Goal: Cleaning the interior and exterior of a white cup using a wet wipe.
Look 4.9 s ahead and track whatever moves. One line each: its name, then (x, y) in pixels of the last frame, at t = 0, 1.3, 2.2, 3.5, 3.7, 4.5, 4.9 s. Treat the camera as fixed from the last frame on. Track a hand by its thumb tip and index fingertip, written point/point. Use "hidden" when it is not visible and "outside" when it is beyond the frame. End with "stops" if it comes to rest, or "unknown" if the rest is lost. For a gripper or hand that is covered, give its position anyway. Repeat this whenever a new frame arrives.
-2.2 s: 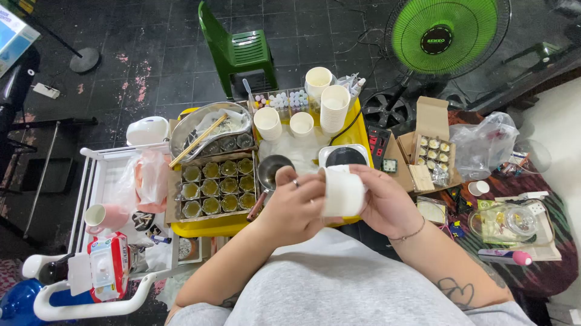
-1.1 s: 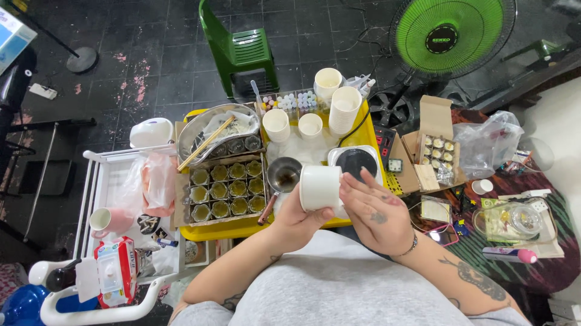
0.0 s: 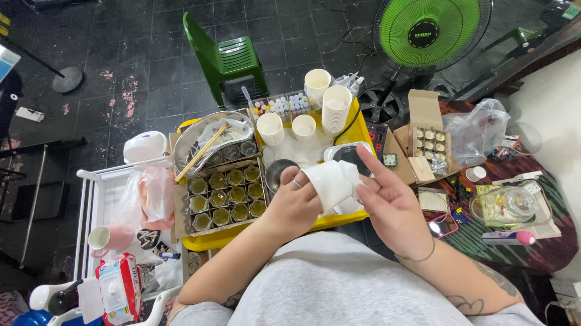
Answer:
white paper cup: (327, 185) (317, 192) (315, 187) (321, 188) (337, 165) (406, 176) (439, 156)
white wet wipe: (350, 176) hidden hidden hidden hidden (398, 179) hidden
left hand: (320, 203)/(330, 194) (325, 203)/(323, 171) (318, 198)/(319, 168) (299, 159)/(324, 172) (305, 169)/(323, 149) (345, 157)/(361, 163) (366, 164)/(366, 152)
right hand: (362, 192)/(358, 152) (332, 206)/(313, 193) (344, 209)/(330, 206) (340, 197)/(319, 196) (347, 187)/(339, 186) (416, 198)/(404, 188) (387, 163)/(383, 156)

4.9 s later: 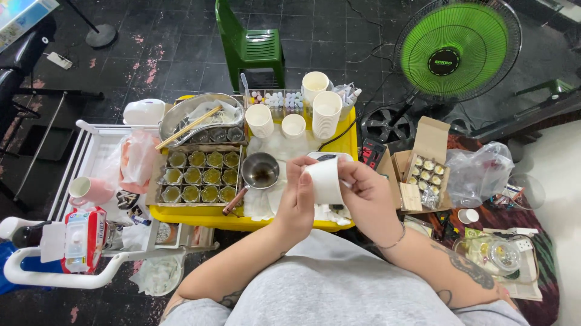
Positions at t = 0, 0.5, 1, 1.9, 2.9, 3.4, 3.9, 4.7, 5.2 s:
white paper cup: (324, 182) (319, 199) (282, 189) (251, 101) (250, 112) stops
white paper cup: (293, 126) (293, 126) (293, 126) (293, 126) (288, 119) (282, 100) (271, 154) (265, 189) (261, 187)
white wet wipe: hidden hidden hidden (337, 212) (341, 216) (336, 211) (328, 175) hidden hidden
left hand: (306, 176)/(315, 165) (302, 168)/(320, 181) (267, 162)/(285, 171) (259, 118)/(245, 102) (283, 131)/(285, 133) (285, 118)/(277, 111) (275, 174)/(274, 126) (275, 198)/(272, 165) (267, 214)/(268, 156)
right hand: (337, 183)/(333, 174) (335, 218)/(320, 216) (300, 204)/(288, 199) (363, 219)/(368, 223) (364, 223)/(369, 227) (360, 210)/(365, 214) (328, 180)/(344, 163) (279, 189)/(271, 186) (273, 200)/(268, 199)

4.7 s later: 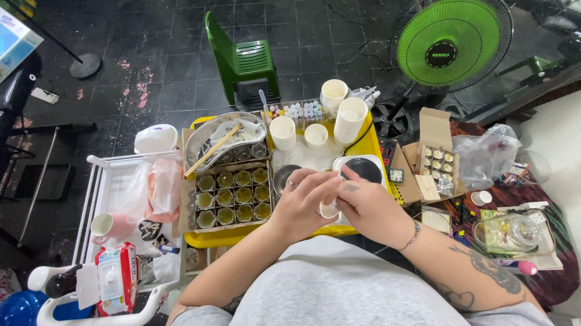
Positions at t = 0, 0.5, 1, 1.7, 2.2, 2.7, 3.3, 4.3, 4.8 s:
white paper cup: (329, 205) (327, 204) (328, 191) (349, 190) (353, 208) (377, 192) (382, 204) (336, 193) (323, 197)
left hand: (336, 212)/(338, 181) (338, 230)/(328, 172) (322, 186)/(333, 170) (346, 217)/(338, 167) (332, 182)/(354, 188) (385, 217)/(363, 174) (366, 180)/(385, 189) (331, 205)/(323, 170) (307, 212)/(308, 169)
right hand: (339, 202)/(333, 201) (334, 215)/(330, 215) (347, 210)/(326, 202) (359, 212)/(353, 210) (360, 238)/(361, 230) (384, 219)/(392, 209) (401, 223)/(400, 223) (340, 224)/(341, 210) (324, 228)/(328, 219)

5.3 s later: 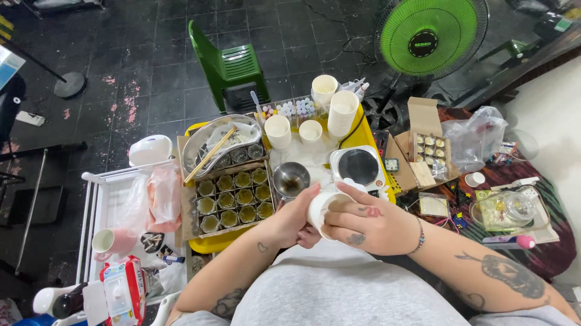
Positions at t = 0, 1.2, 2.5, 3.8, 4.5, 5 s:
white paper cup: (327, 214) (329, 198) (342, 190) (338, 200) (271, 123) (276, 129)
white wet wipe: hidden hidden (360, 172) (345, 180) (404, 220) (402, 219)
left hand: (309, 192)/(317, 222) (316, 182)/(330, 184) (349, 222)/(346, 213) (341, 227)/(345, 208) (271, 139)/(272, 137) (301, 143)/(306, 134)
right hand: (340, 230)/(325, 228) (353, 212)/(338, 207) (365, 189)/(351, 172) (340, 229)/(338, 176) (417, 229)/(398, 210) (411, 221)/(397, 211)

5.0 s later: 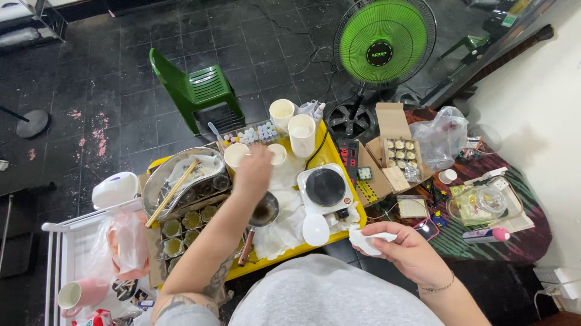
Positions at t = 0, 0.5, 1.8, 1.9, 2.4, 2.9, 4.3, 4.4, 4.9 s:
white paper cup: (277, 155) (271, 150) (294, 224) (279, 215) (294, 191) (300, 190) (291, 234) (291, 235) (292, 220)
white wet wipe: (368, 240) (379, 244) (335, 212) (356, 209) hidden hidden hidden hidden hidden
white plastic spray bottle: (315, 230) (315, 230) (315, 230) (315, 230) (313, 232) (311, 226) hidden hidden (302, 251)
left hand: (266, 167)/(270, 157) (273, 165)/(274, 164) (299, 247)/(304, 229) (294, 234)/(287, 222) (293, 205)/(294, 171) (300, 206)/(297, 170) (310, 259)/(293, 204) (310, 256)/(289, 207) (314, 234)/(297, 216)
right hand: (376, 241)/(363, 232) (385, 243)/(374, 235) (341, 199)/(332, 196) (364, 188)/(357, 188) (301, 251)/(304, 208) (298, 243)/(304, 217) (316, 243)/(296, 232) (320, 242)/(303, 237) (309, 212)/(301, 198)

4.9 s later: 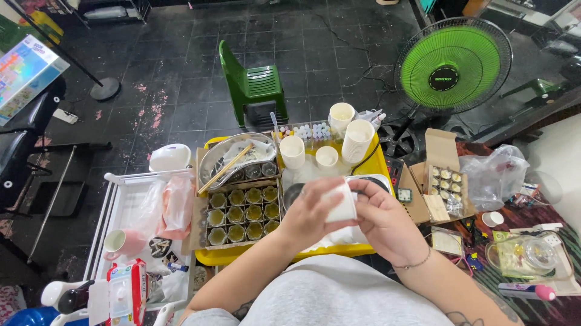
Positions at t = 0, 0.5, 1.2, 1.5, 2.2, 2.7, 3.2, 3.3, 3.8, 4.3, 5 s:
white paper cup: (340, 203) (338, 211) (332, 211) (332, 215) (340, 219) (372, 193) (377, 204) (379, 207) (388, 206) (382, 203) (370, 207)
left hand: (354, 225)/(346, 200) (323, 191)/(334, 191) (354, 241)/(331, 207) (320, 192)/(332, 190) (350, 231)/(338, 197) (371, 209)/(350, 172) (354, 180)/(372, 184) (361, 179)/(380, 191) (362, 184)/(377, 180) (363, 181)/(376, 186) (348, 182)/(373, 185)
right hand: (354, 202)/(347, 188) (345, 254)/(350, 229) (388, 246)/(356, 198) (340, 264)/(344, 227) (353, 251)/(354, 224) (383, 220)/(385, 209) (403, 219)/(395, 219) (408, 220)/(391, 222) (397, 238)/(395, 219) (393, 237)/(384, 217) (452, 215)/(461, 219)

